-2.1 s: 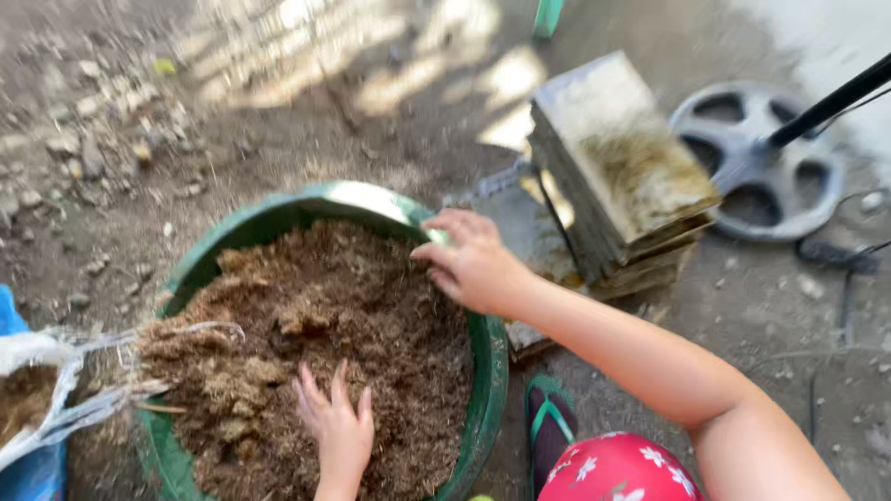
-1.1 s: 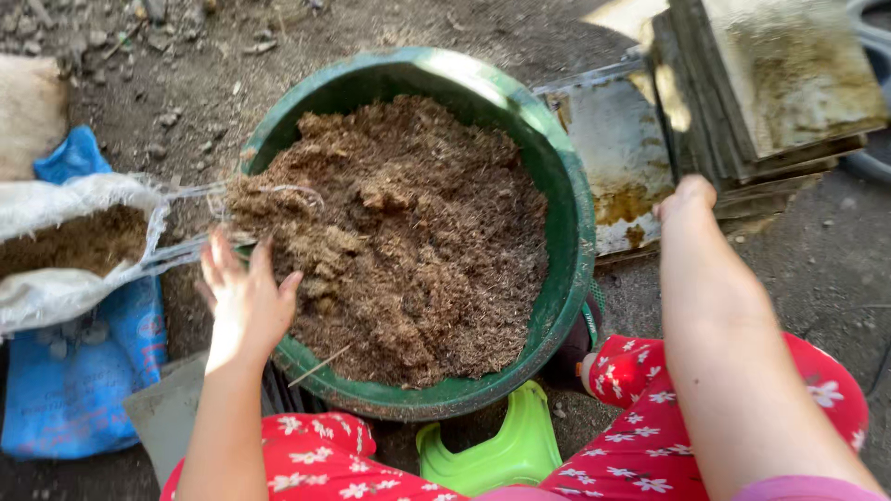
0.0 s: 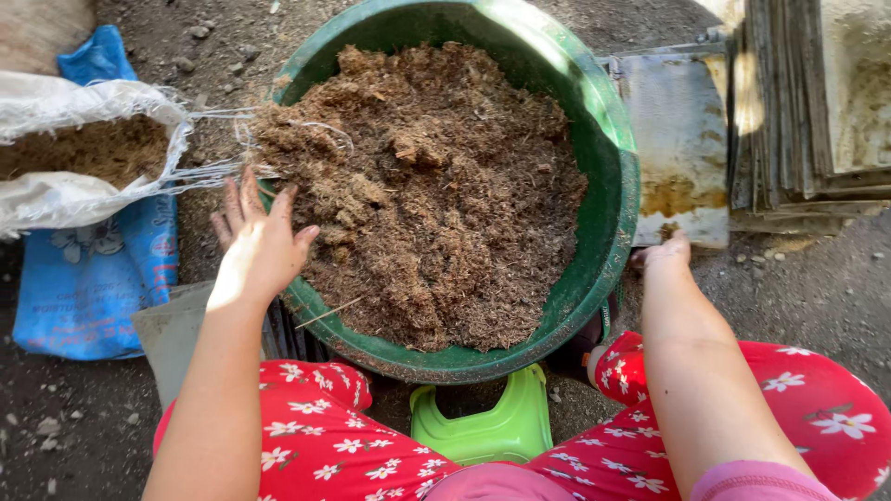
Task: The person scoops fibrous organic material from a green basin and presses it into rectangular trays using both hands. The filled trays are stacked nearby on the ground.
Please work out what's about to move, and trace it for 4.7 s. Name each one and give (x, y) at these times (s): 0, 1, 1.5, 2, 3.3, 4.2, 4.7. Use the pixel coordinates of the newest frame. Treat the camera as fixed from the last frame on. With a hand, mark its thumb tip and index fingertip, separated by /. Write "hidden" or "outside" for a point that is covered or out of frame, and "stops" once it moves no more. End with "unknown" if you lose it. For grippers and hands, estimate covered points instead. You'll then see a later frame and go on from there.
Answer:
stained rectangular metal tray: (671, 150) (507, 146) (395, 143) (287, 187) (329, 196) (363, 209) (360, 213)
left hand: (314, 230)/(290, 187) (338, 191)/(305, 152) (277, 143)/(265, 138) (206, 197)/(199, 193) (254, 206)/(240, 195) (306, 213)/(304, 210) (302, 217)/(300, 209)

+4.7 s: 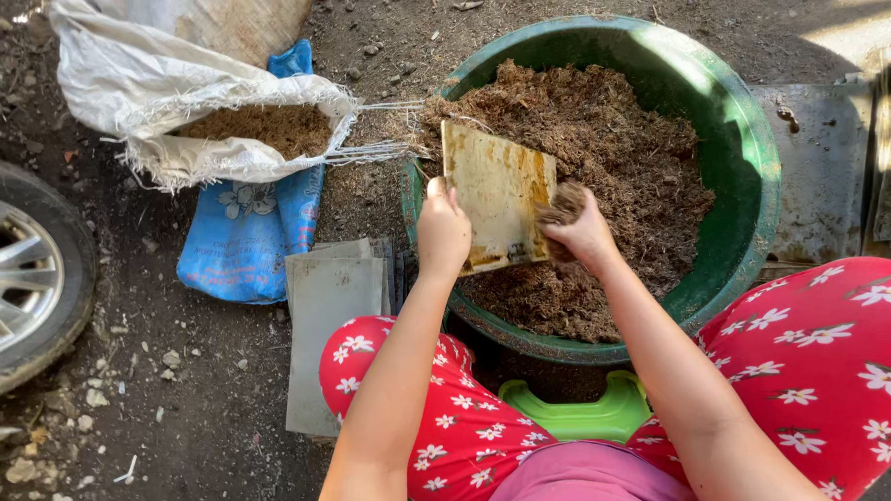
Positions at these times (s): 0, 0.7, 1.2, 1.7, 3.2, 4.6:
stained rectangular metal tray: (497, 195) (499, 227) (504, 222) (502, 216) (536, 194) (526, 213)
handful of brown fibrous material: (561, 212) (576, 235) (586, 202) (496, 164) (578, 237) (580, 224)
left hand: (449, 190)/(444, 186) (444, 225)/(428, 219) (452, 223)/(439, 215) (456, 214)/(444, 210) (480, 173)/(479, 160) (489, 193)/(476, 179)
right hand: (536, 231)/(565, 193) (565, 214)/(574, 222) (567, 189)/(571, 197) (495, 161)/(498, 164) (560, 238)/(578, 226) (566, 219)/(584, 203)

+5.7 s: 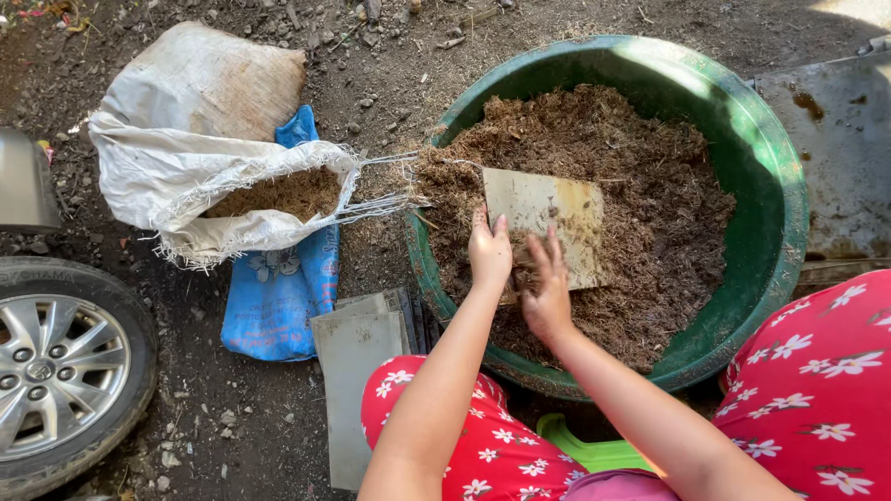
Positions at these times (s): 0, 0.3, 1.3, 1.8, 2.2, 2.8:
stained rectangular metal tray: (546, 231) (538, 244) (516, 252) (519, 274) (521, 287) (527, 279)
handful of brown fibrous material: hidden hidden (620, 282) (583, 235) (539, 248) (469, 255)
left hand: (500, 217)/(485, 206) (484, 235)/(478, 224) (432, 250)/(418, 240) (452, 274)/(438, 266) (448, 297)/(429, 297) (441, 278)/(438, 286)
right hand: (527, 277)/(533, 229) (608, 260)/(630, 215) (603, 299)/(613, 273) (575, 263)/(583, 231) (525, 268)/(517, 238) (464, 271)/(461, 246)

